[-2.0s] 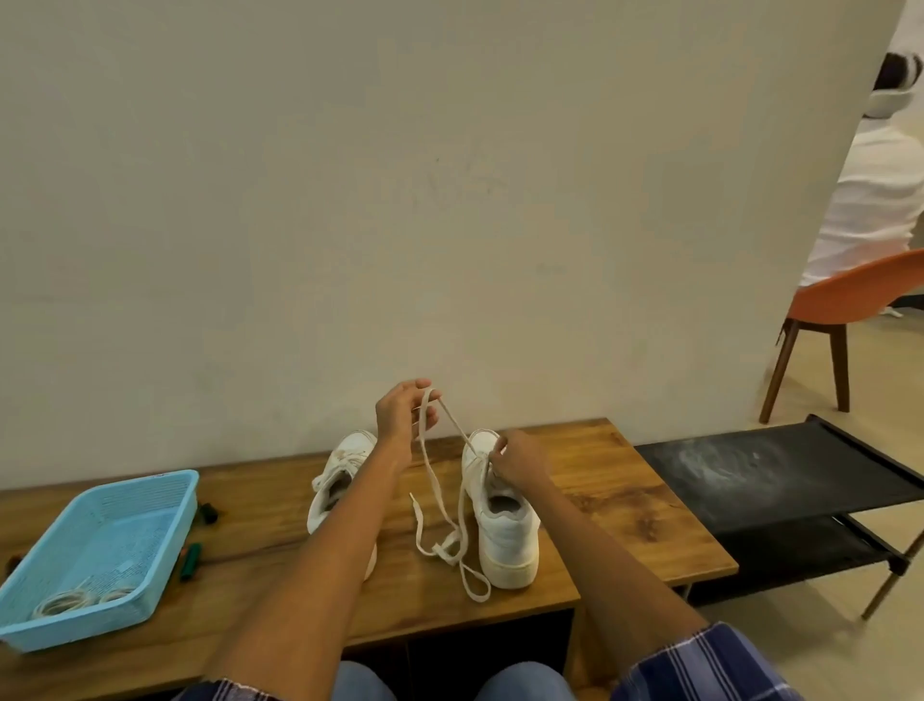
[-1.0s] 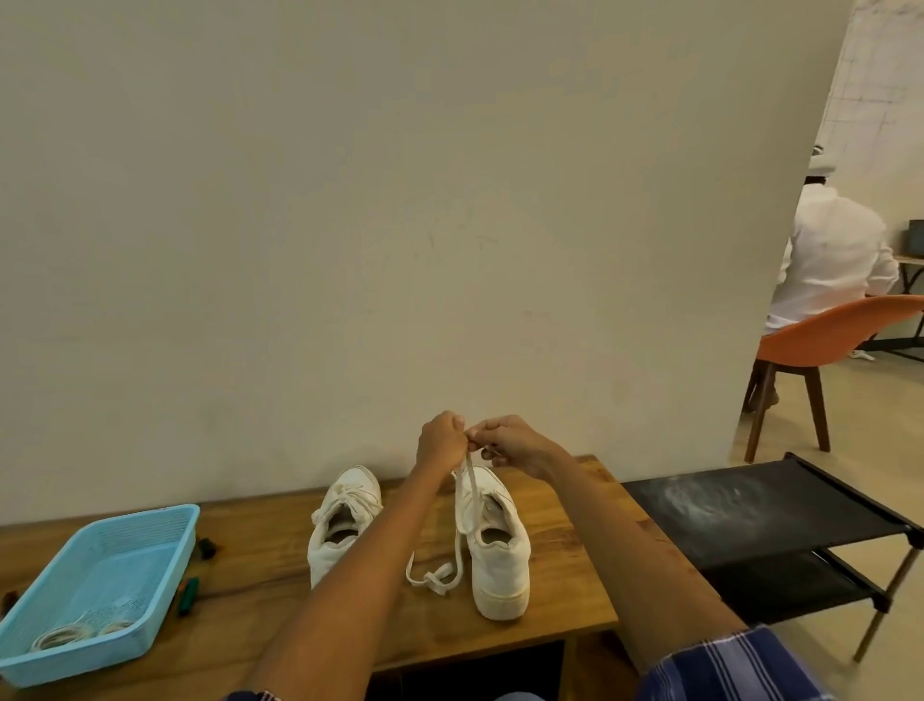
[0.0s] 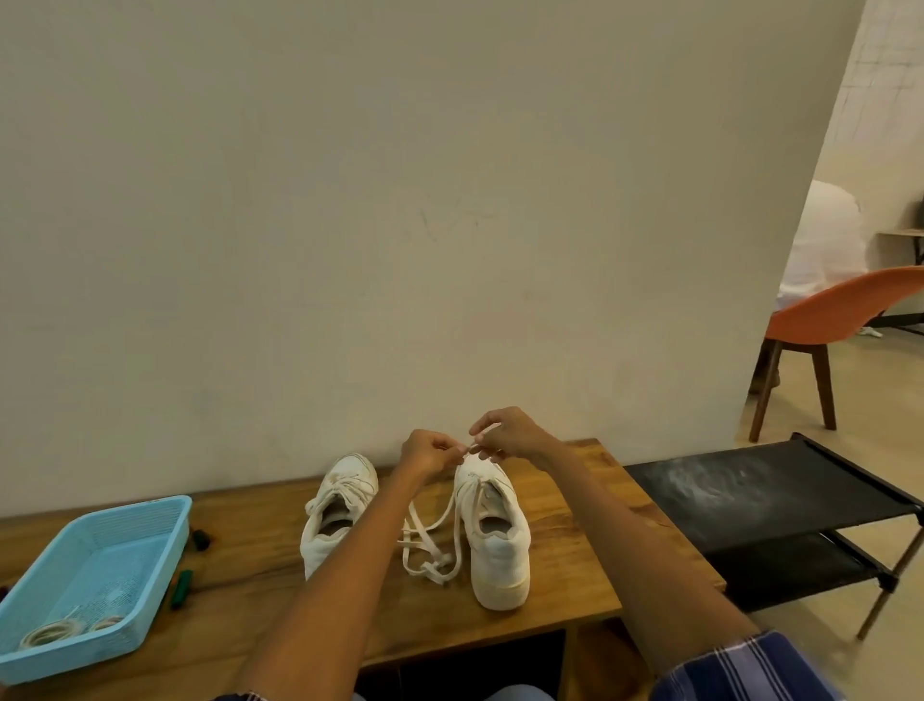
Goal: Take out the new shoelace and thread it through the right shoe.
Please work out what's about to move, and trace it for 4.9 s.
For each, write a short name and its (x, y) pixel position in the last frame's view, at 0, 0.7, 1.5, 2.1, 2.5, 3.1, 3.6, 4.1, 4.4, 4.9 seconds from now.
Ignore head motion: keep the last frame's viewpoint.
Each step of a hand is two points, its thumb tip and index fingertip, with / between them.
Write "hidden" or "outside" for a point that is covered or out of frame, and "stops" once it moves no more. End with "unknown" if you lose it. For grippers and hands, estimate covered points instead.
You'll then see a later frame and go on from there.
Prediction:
white shoelace: (445, 517) (424, 533) (420, 537) (421, 537) (430, 527) (522, 474) (520, 472) (516, 478) (556, 492) (556, 488)
left hand: (465, 445)/(464, 450) (484, 473)/(486, 480) (488, 476)/(489, 482) (475, 471)/(481, 471) (471, 474)/(466, 452) (459, 473)/(452, 455) (453, 477)/(443, 459) (446, 489)/(447, 476) (473, 476)/(472, 488) (448, 484)/(447, 498)
right hand: (478, 438)/(475, 438) (504, 478)/(502, 492) (505, 482)/(499, 492) (501, 458)/(495, 490) (537, 452)/(528, 452) (605, 428)/(619, 429) (590, 454)/(587, 455) (548, 463)/(557, 463) (499, 479)/(502, 485) (504, 490)/(513, 498)

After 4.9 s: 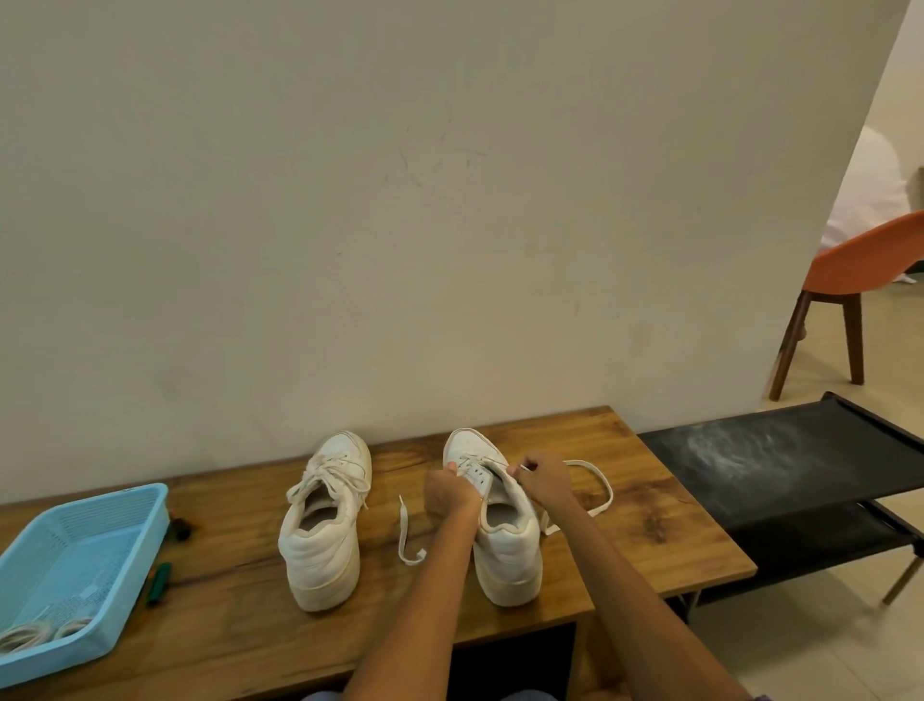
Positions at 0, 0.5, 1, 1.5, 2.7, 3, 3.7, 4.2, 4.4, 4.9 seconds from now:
white shoelace: (566, 465) (540, 484) (554, 468) (544, 471) (453, 485) (463, 478) (452, 487) (457, 498) (458, 499) (464, 483)
left hand: (446, 463)/(446, 478) (496, 472)/(482, 458) (462, 464)/(469, 475) (450, 475)/(464, 485) (403, 476)/(414, 464) (451, 466)/(468, 470) (428, 437)/(438, 440) (451, 515)/(446, 519) (459, 468)/(457, 485) (454, 477)/(450, 477)
right hand: (508, 468)/(518, 479) (519, 448)/(510, 437) (491, 451)/(489, 446) (479, 456)/(468, 462) (490, 458)/(508, 460) (492, 460)/(508, 461) (494, 461)/(509, 470) (495, 461)/(510, 470) (494, 461)/(508, 467) (498, 459)/(504, 458)

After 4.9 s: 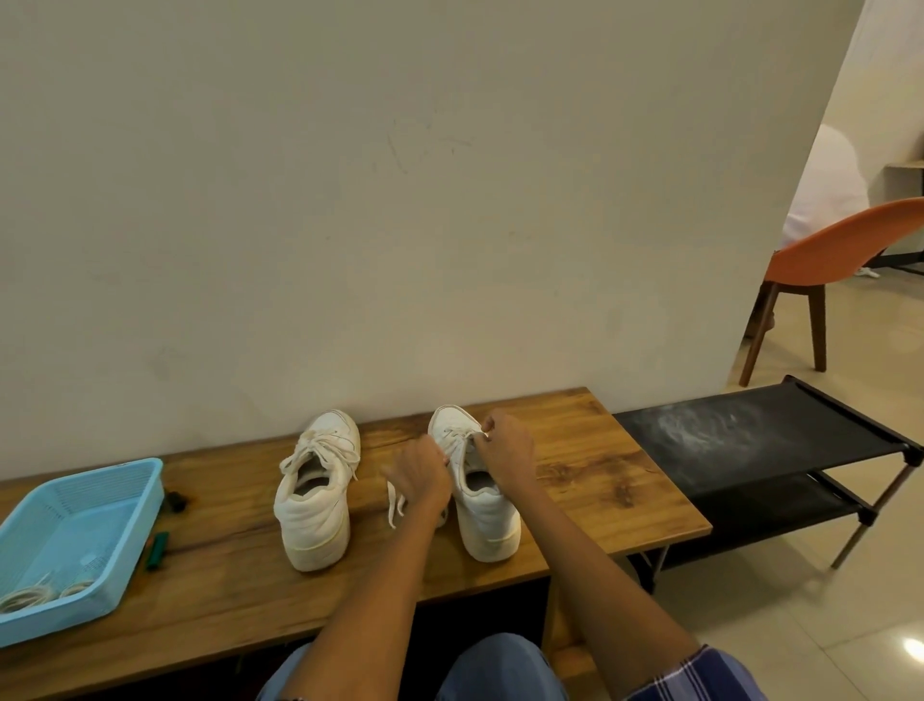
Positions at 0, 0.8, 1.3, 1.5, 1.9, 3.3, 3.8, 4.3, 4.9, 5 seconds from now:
white shoelace: (448, 455) (411, 459) (411, 441) (416, 426) (423, 441) (421, 489) (404, 495) stops
left hand: (438, 449)/(435, 450) (388, 382)/(402, 383) (406, 364)/(413, 342) (390, 358)/(390, 341) (398, 377)/(401, 362) (441, 409)/(448, 418) (462, 427)/(468, 431) stops
right hand: (479, 432)/(484, 431) (477, 415)/(486, 424) (402, 388)/(401, 389) (426, 430)/(439, 437) (446, 400)/(435, 392) (478, 433)/(483, 444) (486, 424)/(493, 447) stops

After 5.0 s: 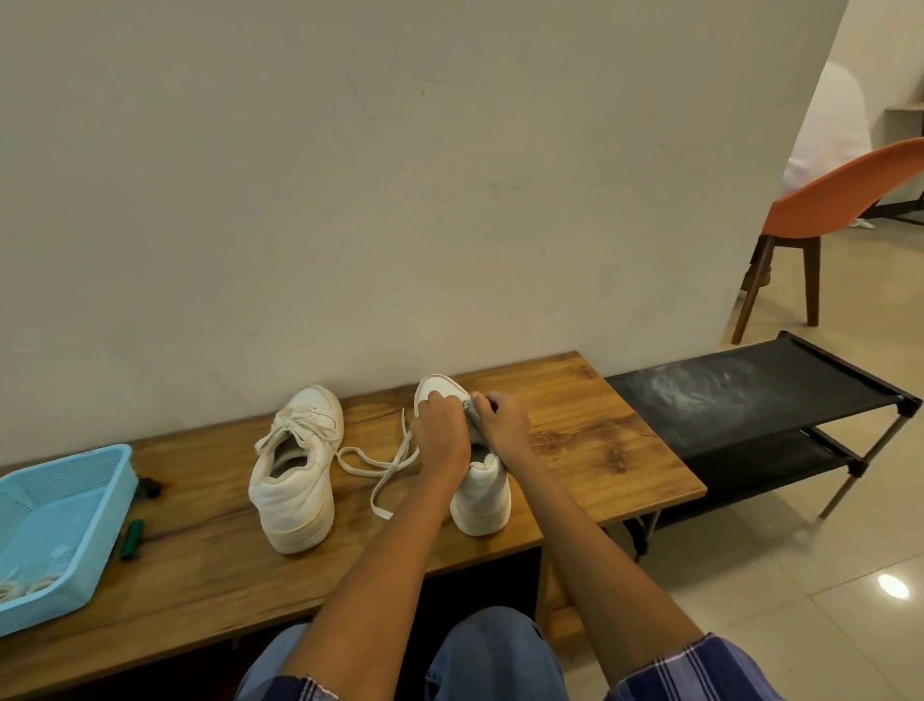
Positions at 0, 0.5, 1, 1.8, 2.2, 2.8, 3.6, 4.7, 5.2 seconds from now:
white shoelace: (388, 468) (391, 466) (393, 463) (390, 465) (460, 408) (452, 411) (445, 408) (434, 416) (436, 412)
left hand: (447, 400)/(449, 406) (455, 397)/(458, 414) (430, 410)/(416, 380) (428, 410)/(412, 384) (432, 410)/(417, 389) (431, 408)/(433, 417) (429, 408)/(427, 394) (424, 426)/(432, 423) (420, 411)/(439, 424)
right hand: (476, 394)/(477, 419) (478, 381)/(467, 411) (546, 356)/(534, 358) (463, 404)/(472, 423) (489, 374)/(494, 375) (473, 404)/(470, 409) (503, 385)/(500, 406) (453, 401)/(450, 398) (440, 402)/(444, 396)

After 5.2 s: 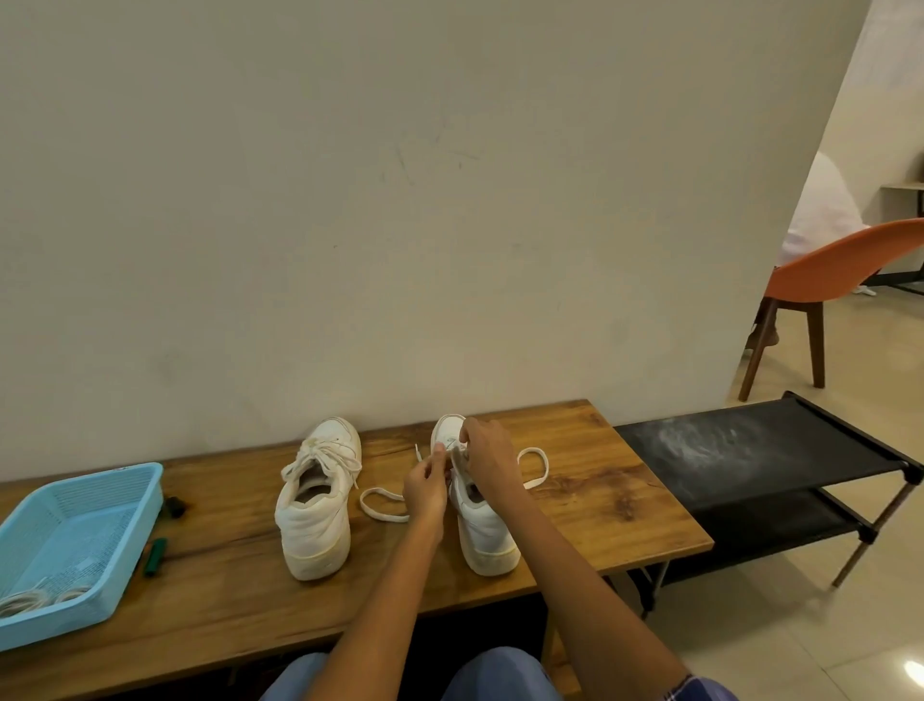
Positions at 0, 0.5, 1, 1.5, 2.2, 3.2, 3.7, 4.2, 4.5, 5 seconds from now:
white shoelace: (453, 449) (454, 447) (457, 448) (434, 471) (433, 482) (428, 505) (424, 480) (391, 449) (422, 448) (434, 474)
left hand: (439, 448)/(456, 461) (437, 451)/(446, 451) (444, 442)/(453, 452) (427, 433)/(436, 443) (428, 488)/(428, 507) (424, 442)/(414, 427) (394, 405)/(398, 410) (400, 360)/(413, 348) (389, 382)/(396, 371) (393, 453)/(391, 463)
right hand: (458, 440)/(462, 435) (470, 448)/(467, 429) (500, 445)/(501, 421) (502, 449)/(503, 424) (497, 449)/(498, 429) (483, 453)/(482, 448) (480, 453)/(481, 448) (416, 394)/(420, 386) (427, 435)/(415, 415) (495, 398)/(488, 398)

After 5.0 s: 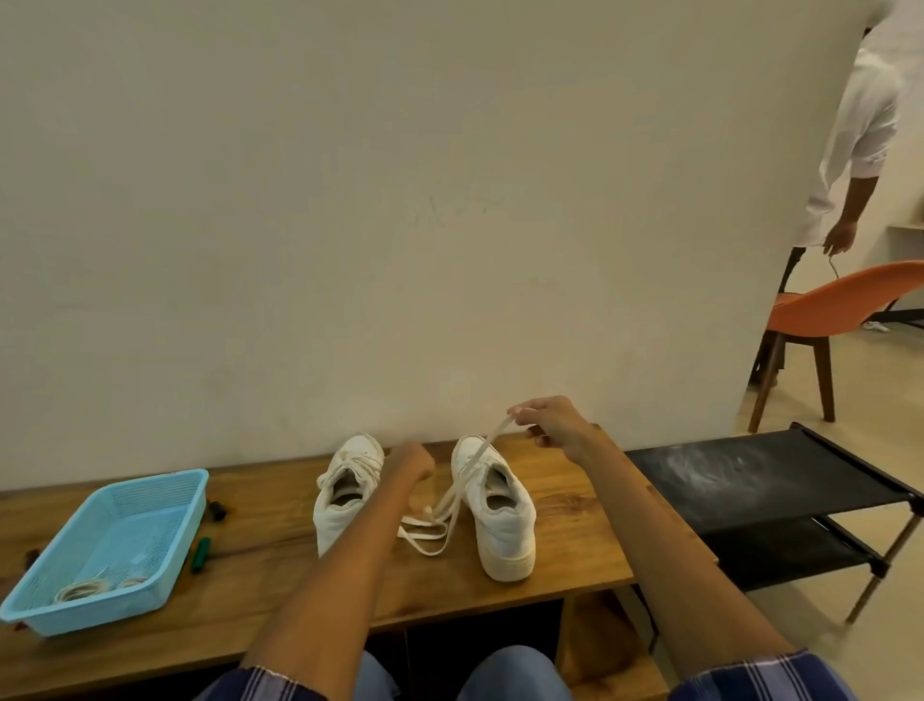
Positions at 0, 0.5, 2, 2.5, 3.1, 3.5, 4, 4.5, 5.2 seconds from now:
white shoelace: (458, 484) (445, 511) (435, 525) (436, 523) (439, 522) (493, 462) stops
left hand: (420, 465)/(417, 474) (478, 423)/(483, 443) (494, 462)/(489, 454) (493, 455)/(495, 451) (469, 450)/(467, 436) (464, 453)/(463, 438) (466, 461)/(463, 438) (478, 454)/(470, 462) (467, 458)/(460, 470)
right hand: (514, 416)/(508, 416) (487, 427)/(482, 433) (515, 462)/(506, 477) (511, 461)/(501, 472) (547, 426)/(535, 424) (536, 437)/(535, 457) (519, 451)/(518, 466) (503, 460)/(501, 471) (518, 470)/(523, 488)

